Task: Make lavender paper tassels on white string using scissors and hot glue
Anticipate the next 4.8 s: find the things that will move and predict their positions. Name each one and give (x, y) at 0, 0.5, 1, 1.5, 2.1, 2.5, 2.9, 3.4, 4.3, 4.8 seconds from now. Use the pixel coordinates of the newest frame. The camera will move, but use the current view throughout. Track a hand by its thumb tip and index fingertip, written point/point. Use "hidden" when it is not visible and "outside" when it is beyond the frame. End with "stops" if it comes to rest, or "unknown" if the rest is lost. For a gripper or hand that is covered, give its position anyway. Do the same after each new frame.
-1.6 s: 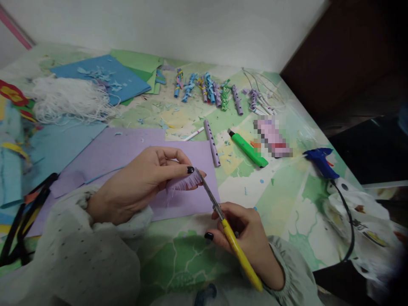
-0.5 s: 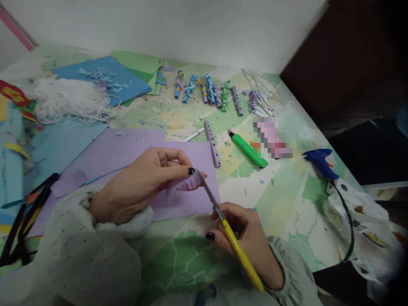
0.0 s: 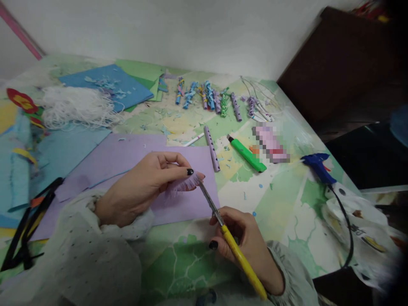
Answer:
yellow-handled scissors: (229, 236) (256, 222) (260, 210) (267, 198) stops
fringed lavender paper strip: (184, 184) (182, 187) (195, 206) (219, 210) (208, 213) (205, 211) (202, 214) (196, 204) stops
thin blue paper strip: (105, 180) (105, 180) (105, 180) (105, 180) (105, 180) (105, 180) (105, 180) (105, 180) (122, 180) (132, 180)
left hand: (197, 170)/(191, 175) (197, 169)/(193, 172) (216, 191)/(211, 192) (232, 208)/(227, 202) (198, 217)/(192, 206) (197, 213)/(191, 209) (193, 213)/(185, 203) (160, 188)/(155, 187) (119, 170)/(113, 166) (138, 183)/(131, 171)
right hand: (206, 246)/(211, 231) (253, 230)/(249, 211) (271, 204)/(263, 192) (227, 207)/(228, 204) (225, 203)/(228, 203) (223, 204)/(222, 210) (223, 208)/(223, 211) (217, 204)/(216, 208) (222, 205)/(218, 206) (221, 204)/(218, 203)

